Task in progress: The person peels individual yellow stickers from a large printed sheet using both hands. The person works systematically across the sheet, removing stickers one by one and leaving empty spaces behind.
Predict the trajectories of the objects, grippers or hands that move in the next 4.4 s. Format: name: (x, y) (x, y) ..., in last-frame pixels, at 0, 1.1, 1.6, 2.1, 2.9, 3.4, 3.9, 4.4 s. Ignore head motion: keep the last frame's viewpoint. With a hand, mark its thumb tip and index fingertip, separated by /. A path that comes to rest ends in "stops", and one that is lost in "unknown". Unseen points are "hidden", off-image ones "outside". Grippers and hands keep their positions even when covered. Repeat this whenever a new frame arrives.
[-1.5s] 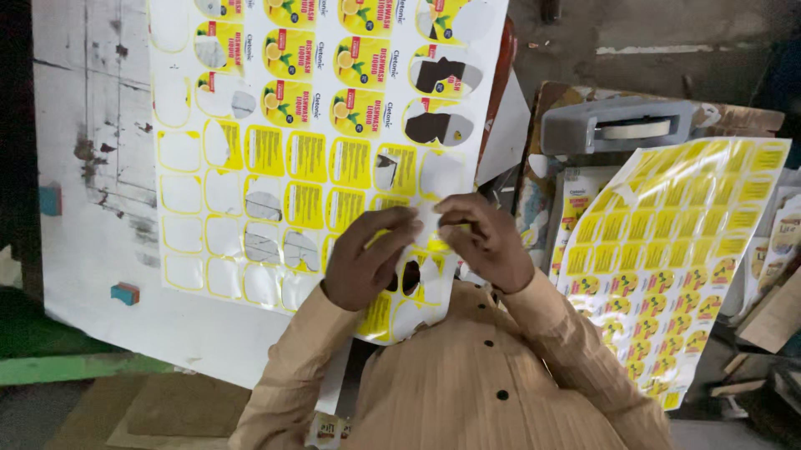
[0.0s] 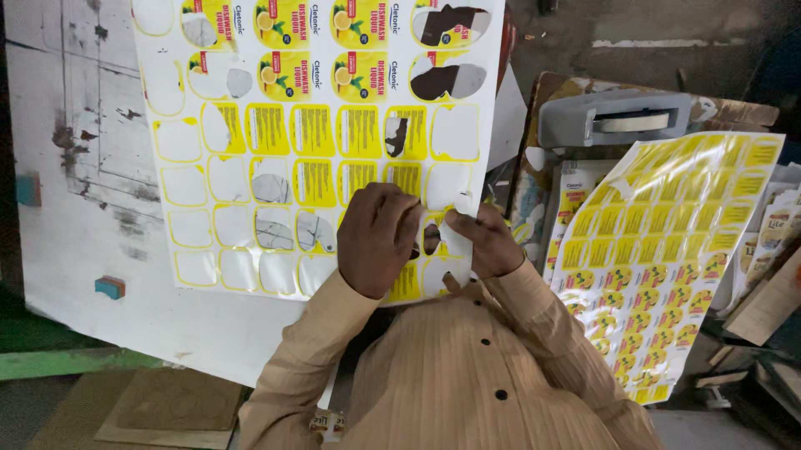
large label sheet with torn holes: (319, 106) (288, 106) (287, 106) (286, 104) (298, 111) (308, 112) (301, 116) (288, 102)
torn yellow sticker: (404, 179) (360, 174) (353, 171) (458, 172) hidden hidden hidden hidden
left hand: (419, 210)/(410, 198) (367, 183)/(372, 161) (364, 180)/(380, 150) (350, 178)/(355, 142) (385, 197)/(361, 164) (359, 205)/(391, 183) (380, 211)/(394, 205) (376, 193)/(387, 187)
right hand: (452, 219)/(439, 210) (394, 162)/(398, 151) (399, 189)/(388, 180) (475, 178)/(499, 157) (508, 168)/(430, 174) (479, 177)/(423, 173) (471, 184)/(422, 184) (390, 242)/(385, 204)

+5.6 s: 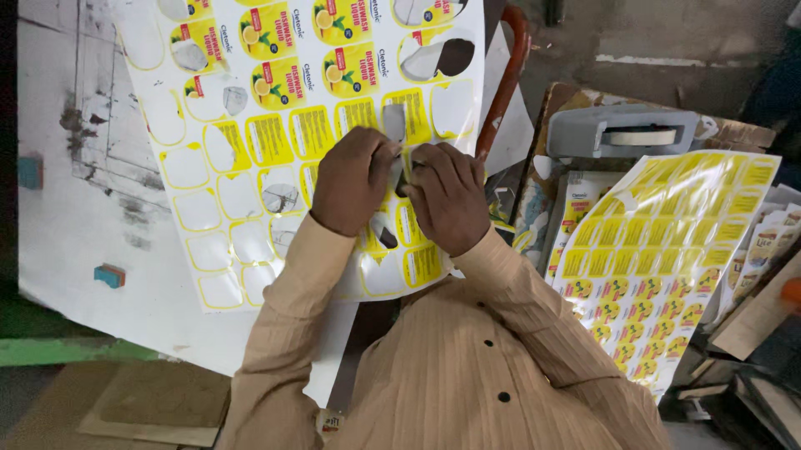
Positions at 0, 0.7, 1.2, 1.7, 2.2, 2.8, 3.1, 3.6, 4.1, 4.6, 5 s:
large label sheet with torn holes: (313, 105) (312, 99) (309, 97) (331, 106) (329, 104) (312, 102) stops
yellow sticker scrap: (400, 169) (362, 194) hidden hidden hidden hidden hidden hidden hidden hidden hidden
yellow text sticker: hidden (376, 168) (376, 168) (376, 168) (370, 168) (363, 168) (366, 165) (349, 173) (349, 161) (349, 170) (357, 159)
left hand: (394, 152)/(387, 150) (358, 188)/(352, 176) (398, 209)/(406, 195) (401, 208)/(379, 162) (399, 203)/(415, 176) (377, 184)/(366, 178) (390, 189)/(378, 184) (363, 190)/(353, 193) (358, 154)/(359, 140) (380, 142)/(351, 140) (377, 144)/(355, 141)
right hand: (407, 190)/(414, 173) (464, 167)/(458, 146) (478, 178)/(476, 176) (530, 169)/(429, 185) (514, 175)/(425, 184) (568, 170)/(518, 126) (376, 210)/(391, 140) (396, 201)/(395, 144) (366, 185)/(387, 169) (379, 175)/(381, 167) (389, 177)/(398, 172)

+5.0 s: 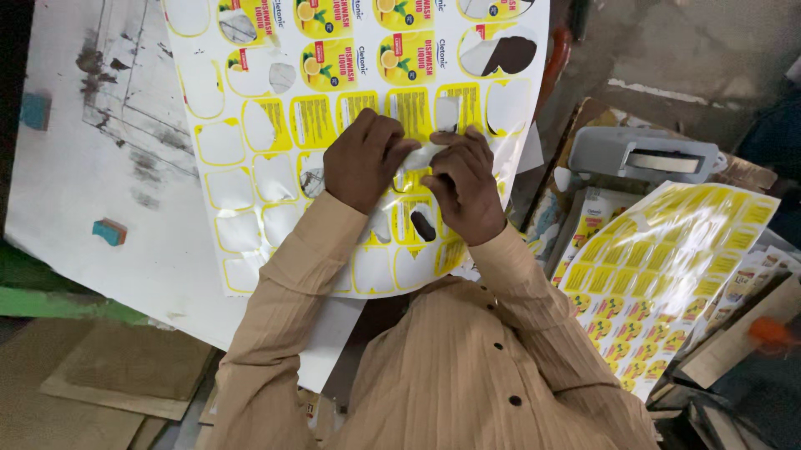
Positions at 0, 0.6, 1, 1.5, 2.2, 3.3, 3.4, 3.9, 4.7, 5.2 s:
large label sheet with torn holes: (360, 93) (361, 91) (360, 86) (364, 86) (358, 86) (393, 104) (394, 105) (395, 98) (384, 99) (377, 76)
yellow text sticker: (417, 160) (418, 167) (419, 161) (404, 143) hidden hidden hidden hidden hidden hidden
yellow text sticker: (362, 163) (362, 163) (362, 163) (362, 163) (362, 163) (362, 163) (362, 163) (362, 163) (390, 178) (387, 155)
left hand: (416, 144)/(395, 138) (394, 188)/(386, 171) (399, 189)/(398, 178) (384, 144)/(390, 139) (389, 181)/(398, 173) (378, 151)/(385, 124) (385, 169)/(392, 141) (401, 182)/(406, 138) (406, 207)/(399, 196) (406, 176)/(396, 174)
right hand: (424, 178)/(435, 174) (423, 170)/(435, 164) (414, 212)/(422, 189) (414, 230)/(412, 208) (389, 144)/(390, 112) (541, 201)/(509, 190) (514, 200)/(477, 196) (487, 197)/(449, 197) (475, 207)/(438, 211) (540, 200)/(559, 152)

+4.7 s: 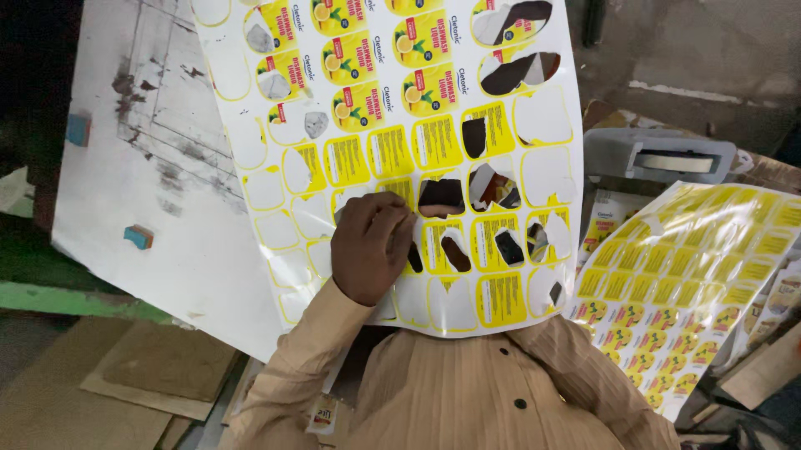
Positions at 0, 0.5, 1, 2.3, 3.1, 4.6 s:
large label sheet with torn holes: (390, 120) (384, 99) (387, 116) (380, 120) (379, 120) (357, 91)
yellow text sticker: (396, 194) (395, 171) (393, 186) (399, 185) (492, 221) hidden
left hand: (412, 221)/(403, 210) (413, 190)/(403, 189) (383, 179)/(376, 180) (393, 173)/(394, 164) (393, 170)/(383, 163) (413, 178)/(407, 131)
right hand: (481, 219)/(445, 223) (538, 212)/(555, 166) (400, 241)/(422, 163) (388, 207)/(414, 192) (501, 226)/(491, 210) (541, 117)/(529, 100)

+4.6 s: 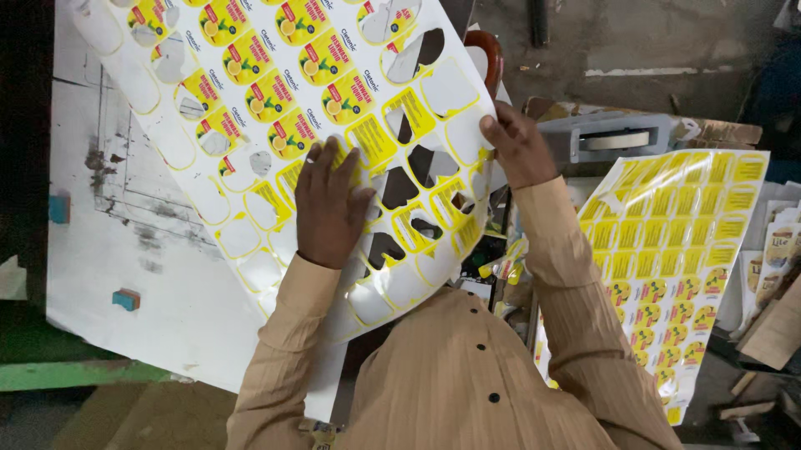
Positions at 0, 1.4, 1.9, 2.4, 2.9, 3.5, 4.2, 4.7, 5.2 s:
large label sheet with torn holes: (300, 122) (350, 77) (332, 85) (326, 85) (319, 86) (319, 101) (304, 113) (268, 114) (257, 102)
left hand: (371, 194)/(355, 151) (319, 98)/(358, 72) (460, 211)/(465, 182) (449, 235)/(460, 229) (461, 230)/(458, 220) (441, 186)/(443, 140) (460, 215)/(472, 206) (400, 212)/(415, 186) (390, 244)/(409, 211)
right hand: (477, 115)/(466, 102) (608, 150)/(534, 133) (473, 214)/(456, 232) (471, 214)/(459, 240) (453, 242)/(439, 233) (500, 167)/(479, 161) (482, 209)/(471, 200) (430, 250)/(414, 243) (415, 261)/(407, 249)

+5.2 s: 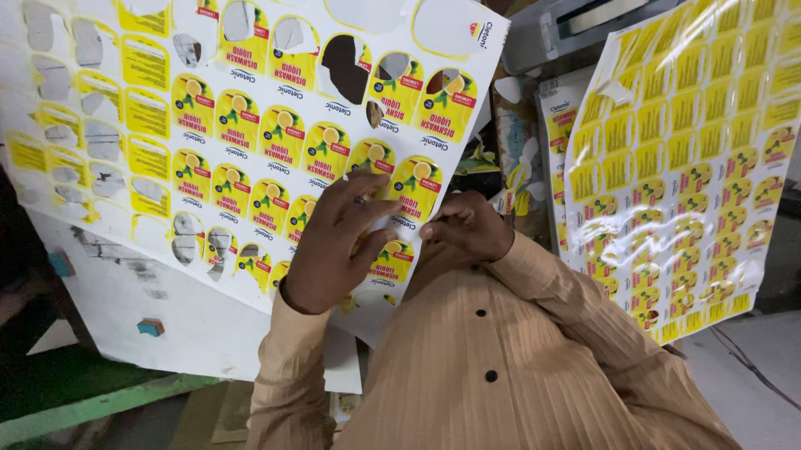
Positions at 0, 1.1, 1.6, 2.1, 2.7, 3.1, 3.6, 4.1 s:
large label sheet with torn holes: (228, 140) outside outside hidden outside hidden hidden hidden
left hand: (390, 235)/(396, 203) (173, 163)/(140, 123) outside (682, 12)/outside (525, 105)/(631, 26) (496, 88)/outside (355, 60)/outside (319, 50)/outside
right hand: (426, 233)/(416, 223) (546, 31)/outside (525, 83)/(536, 51) (496, 32)/outside (495, 20)/outside outside outside (660, 118)/outside

